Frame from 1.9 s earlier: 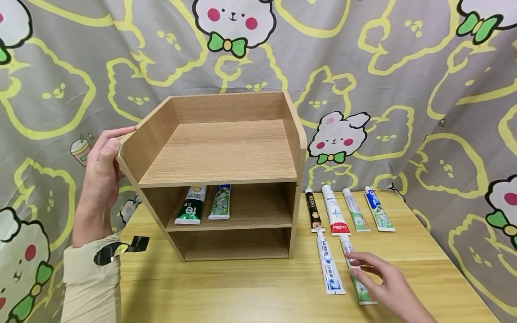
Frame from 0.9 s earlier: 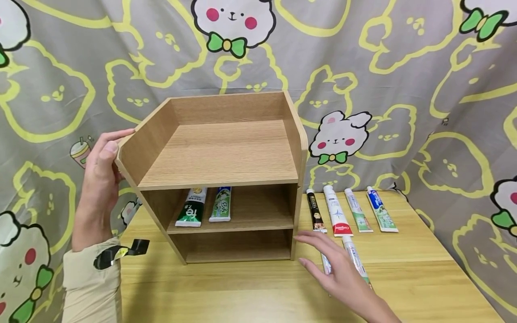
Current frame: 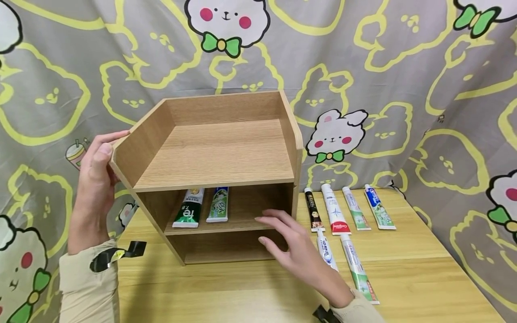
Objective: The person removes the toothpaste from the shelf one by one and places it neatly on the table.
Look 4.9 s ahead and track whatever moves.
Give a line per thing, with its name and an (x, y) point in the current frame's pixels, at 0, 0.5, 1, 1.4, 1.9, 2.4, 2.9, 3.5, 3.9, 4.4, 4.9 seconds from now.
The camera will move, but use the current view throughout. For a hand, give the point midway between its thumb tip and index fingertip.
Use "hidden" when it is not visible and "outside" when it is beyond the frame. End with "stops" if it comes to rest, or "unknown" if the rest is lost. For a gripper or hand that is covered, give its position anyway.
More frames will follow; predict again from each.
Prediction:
blue and green Crest toothpaste tube: (218, 204) (218, 204) (218, 204) (218, 204) (216, 204) (215, 202) (217, 204) (220, 206) (221, 208) (226, 211) (231, 216)
right hand: (257, 231) (238, 225) (225, 216) (216, 207) (212, 203) (208, 206) (208, 211) (216, 213) (218, 218) (224, 225) (230, 231)

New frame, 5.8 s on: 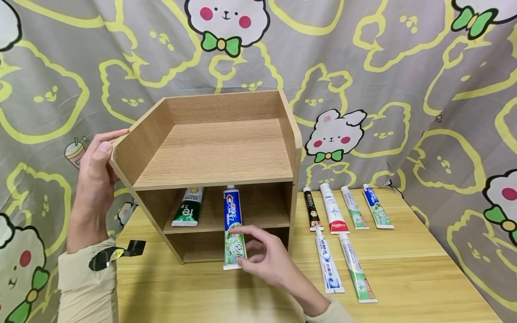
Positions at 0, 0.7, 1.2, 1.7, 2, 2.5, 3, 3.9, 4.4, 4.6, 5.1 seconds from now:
blue and green Crest toothpaste tube: (233, 227) (238, 235) (244, 238) (257, 237) (264, 238) (278, 234) (289, 232) (308, 233) (320, 234) (324, 236) (338, 237)
right hand: (233, 249) (238, 262) (246, 266) (259, 266) (266, 265) (280, 263) (292, 261) (313, 260) (325, 260) (330, 262) (343, 261)

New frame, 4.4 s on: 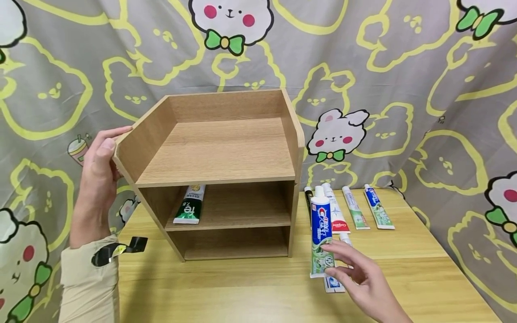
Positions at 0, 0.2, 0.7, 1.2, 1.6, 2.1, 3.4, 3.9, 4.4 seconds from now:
blue and green Crest toothpaste tube: (322, 233) (325, 235) (339, 237) (351, 240) (359, 244) (366, 249) (378, 261) stops
right hand: (326, 259) (331, 262) (344, 261) (358, 260) (368, 263) (375, 268) (388, 278) stops

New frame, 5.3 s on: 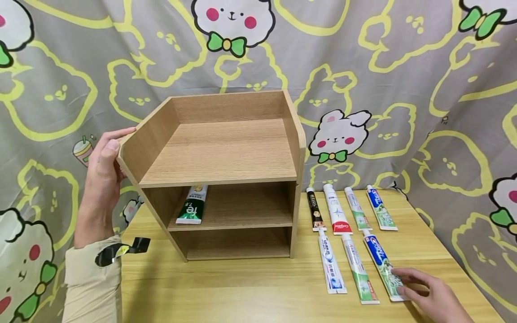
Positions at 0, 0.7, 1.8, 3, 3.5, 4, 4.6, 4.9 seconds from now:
right hand: (396, 282) (385, 269) (334, 255) (266, 247) (245, 238) (228, 228) (210, 219) (204, 212)

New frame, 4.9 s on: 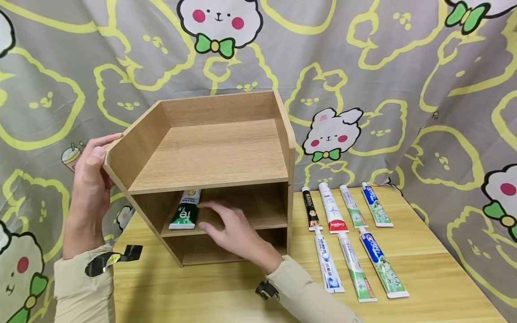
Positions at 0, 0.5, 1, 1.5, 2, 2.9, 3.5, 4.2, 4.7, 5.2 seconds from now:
white and dark green toothpaste tube: (187, 205) (187, 205) (186, 207) (184, 206) (185, 206) (190, 205) (189, 207) (193, 212) (199, 220) (203, 230)
right hand: (197, 216) (188, 210) (178, 207) (176, 206) (177, 208) (186, 207) (187, 212) (193, 226) (198, 235) (202, 251)

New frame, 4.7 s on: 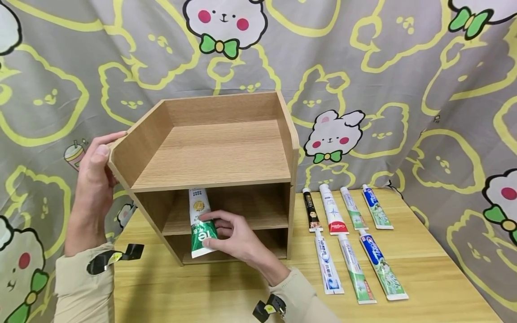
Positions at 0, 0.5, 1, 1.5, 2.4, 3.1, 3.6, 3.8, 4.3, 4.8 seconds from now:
white and dark green toothpaste tube: (201, 219) (206, 229) (207, 236) (215, 242) (233, 245) (257, 239) (273, 237) (276, 237) (288, 236) (302, 236)
right hand: (200, 234) (204, 250) (209, 261) (218, 269) (237, 273) (261, 269) (276, 266) (280, 266) (292, 265) (307, 266)

